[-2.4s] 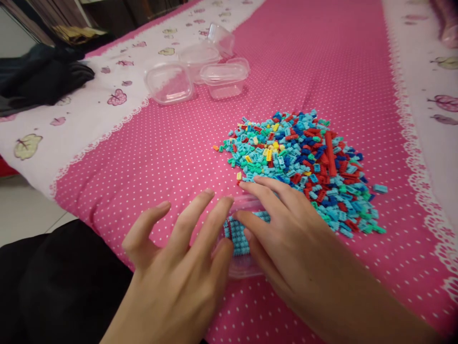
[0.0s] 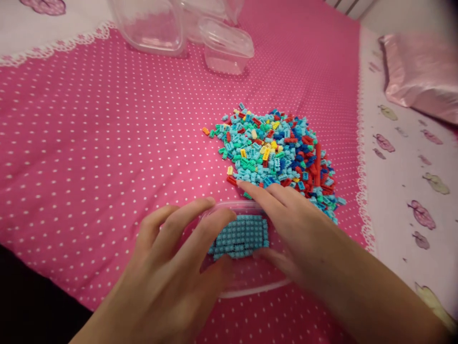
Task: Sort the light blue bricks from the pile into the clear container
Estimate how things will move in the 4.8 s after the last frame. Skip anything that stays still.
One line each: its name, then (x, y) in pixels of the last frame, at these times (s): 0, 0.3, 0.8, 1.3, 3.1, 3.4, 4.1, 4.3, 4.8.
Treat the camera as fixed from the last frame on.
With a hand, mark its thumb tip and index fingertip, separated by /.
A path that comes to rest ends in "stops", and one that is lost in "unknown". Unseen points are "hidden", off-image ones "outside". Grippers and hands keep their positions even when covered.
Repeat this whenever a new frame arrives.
left hand: (216, 266)/(230, 263) (223, 266)/(239, 259) (207, 277)/(238, 269) (206, 278)/(229, 263) unknown
right hand: (265, 237)/(236, 186) (266, 232)/(237, 187) (287, 214)/(267, 200) (276, 229)/(269, 244) (289, 232)/(278, 252) (287, 226)/(273, 244) (280, 228)/(261, 237) (276, 229)/(257, 233) (282, 224)/(274, 214)

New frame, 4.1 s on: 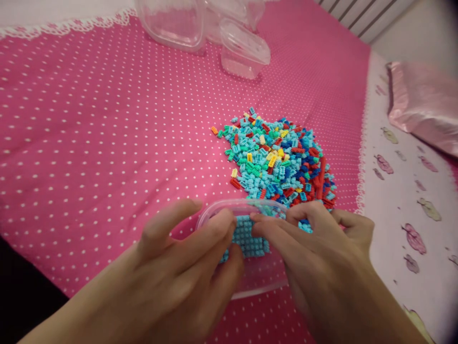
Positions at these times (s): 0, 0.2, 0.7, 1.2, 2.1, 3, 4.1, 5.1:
clear plastic container with rows of light blue bricks: (245, 247) (246, 247) (249, 250) (248, 250) (250, 251) hidden (163, 181) (158, 174)
left hand: (217, 278)/(233, 253) (218, 279)/(233, 253) (229, 284)/(235, 270) (224, 272)/(232, 267) (223, 263)/(248, 249) unknown
right hand: (280, 236)/(260, 244) (276, 237)/(256, 238) (282, 232)/(275, 221) (275, 223)/(256, 181) (278, 228)/(254, 185) (269, 188)/(272, 168) (241, 184)/(230, 182) (172, 155)/(161, 160)

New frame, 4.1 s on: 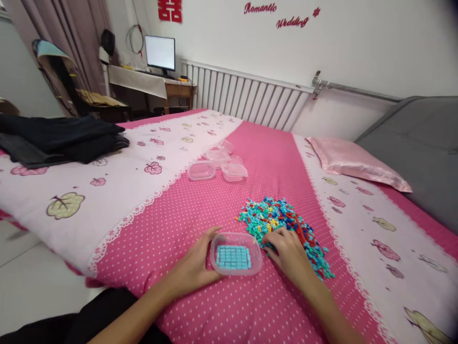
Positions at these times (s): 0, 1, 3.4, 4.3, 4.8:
clear plastic container with rows of light blue bricks: (236, 254) (232, 251) (245, 245) (242, 246) (242, 247)
left hand: (225, 272)/(220, 230) (232, 266)/(225, 225) (238, 253)/(241, 221) (246, 251)/(247, 238) (245, 249)/(245, 243)
right hand: (268, 245)/(262, 246) (234, 239)/(229, 243) (266, 219)/(261, 219) (249, 239)/(243, 241) (248, 241)/(240, 241)

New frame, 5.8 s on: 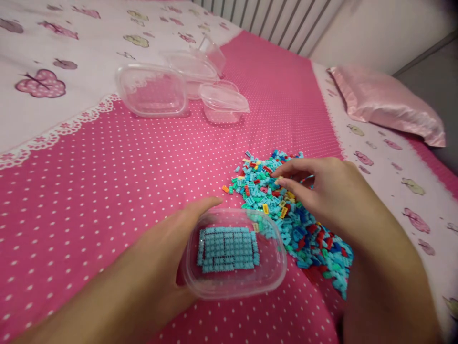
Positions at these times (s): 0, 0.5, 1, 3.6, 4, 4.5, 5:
clear plastic container with rows of light blue bricks: (235, 253) (234, 253) (235, 255) (218, 243) (228, 253) (228, 255) hidden
left hand: (225, 272)/(227, 207) (222, 270)/(227, 205) (218, 265)/(230, 209) (202, 264)/(215, 203) (223, 265)/(234, 218) (234, 248)/(238, 214) unknown
right hand: (281, 180)/(273, 180) (276, 191)/(263, 188) (250, 215)/(245, 221) (231, 210)/(233, 223) (241, 208)/(237, 227) (233, 210)/(234, 228) (236, 209)/(233, 228)

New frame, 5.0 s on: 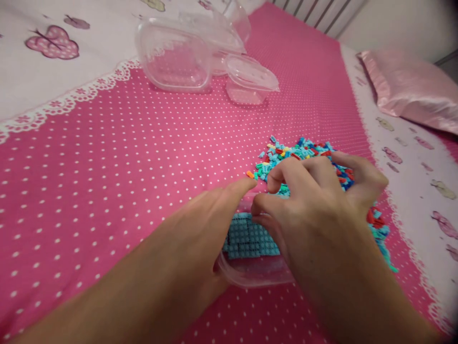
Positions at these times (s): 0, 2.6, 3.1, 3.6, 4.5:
right hand: (266, 193)/(259, 213) (305, 167)/(297, 160) (367, 151)/(350, 158) (267, 173)/(262, 175) (293, 192)/(287, 208)

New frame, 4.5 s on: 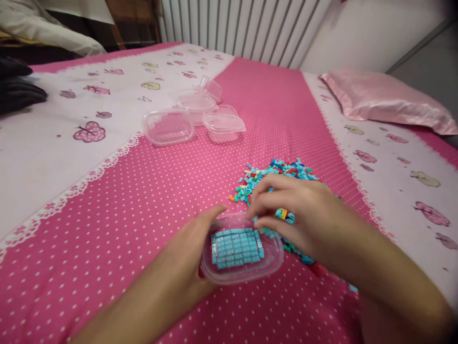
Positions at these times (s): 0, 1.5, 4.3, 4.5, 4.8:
clear plastic container with rows of light blue bricks: (241, 247) (234, 253) stops
small light blue brick: (255, 220) (237, 234) stops
left hand: (226, 264)/(227, 211) (238, 250)/(236, 224) (239, 253)/(237, 234) (230, 254)/(236, 245) (222, 255)/(235, 244)
right hand: (255, 212)/(251, 224) (246, 218)/(246, 231) (248, 217)/(246, 236) (250, 217)/(246, 236) (247, 216)/(245, 231)

